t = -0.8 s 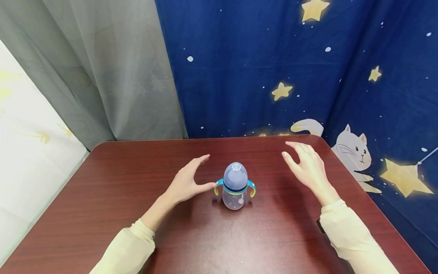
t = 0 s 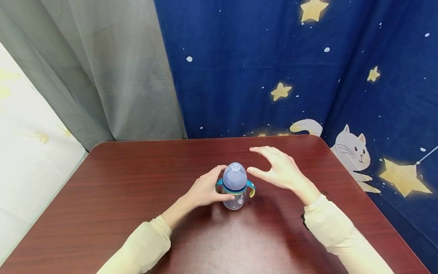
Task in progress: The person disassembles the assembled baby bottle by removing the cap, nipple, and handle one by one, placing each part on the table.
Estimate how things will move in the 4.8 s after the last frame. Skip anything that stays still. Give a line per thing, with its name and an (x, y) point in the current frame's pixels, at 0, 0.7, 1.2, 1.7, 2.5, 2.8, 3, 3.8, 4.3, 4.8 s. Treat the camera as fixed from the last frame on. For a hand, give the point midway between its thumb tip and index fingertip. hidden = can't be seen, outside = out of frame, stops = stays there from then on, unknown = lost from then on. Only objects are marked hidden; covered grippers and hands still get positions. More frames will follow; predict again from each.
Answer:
translucent dome bottle cap: (235, 175) (235, 175) (235, 176) (235, 176) (234, 177) (235, 177) (236, 176) (235, 178) (235, 154) (258, 145)
right hand: (246, 160) (233, 175) (229, 175) (228, 177) (226, 180) (226, 180) (227, 179) (225, 182) (225, 160) (248, 148)

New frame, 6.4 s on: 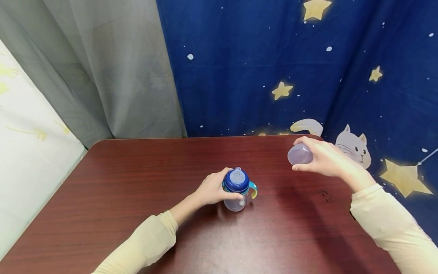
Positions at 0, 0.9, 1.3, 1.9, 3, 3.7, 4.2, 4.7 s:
translucent dome bottle cap: (300, 155) (296, 175) (293, 179) (290, 185) (289, 190) (288, 192) (290, 187) (290, 187)
right hand: (290, 156) (288, 175) (286, 179) (283, 186) (281, 191) (281, 192) (281, 184) (275, 176)

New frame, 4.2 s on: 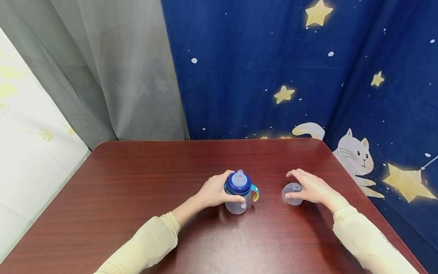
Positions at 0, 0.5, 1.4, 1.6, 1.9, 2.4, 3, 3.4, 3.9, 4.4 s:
right hand: (283, 187) (278, 179) (249, 179) (241, 181) (233, 185) stops

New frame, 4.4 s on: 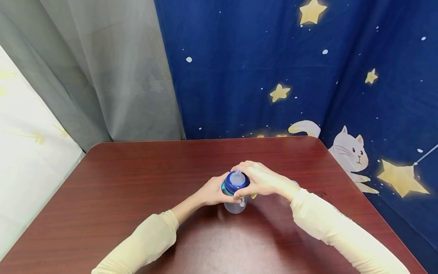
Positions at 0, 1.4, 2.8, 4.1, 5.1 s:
clear baby bottle with handles: (235, 201) (236, 202) (226, 202) (220, 204) (218, 206)
nipple with blue screw ring: (237, 181) (238, 183) (242, 188) (243, 189) (244, 191)
left hand: (235, 190) (237, 193) (231, 196) (227, 196) (227, 200)
right hand: (229, 185) (229, 188) (237, 183) (236, 189) (236, 191)

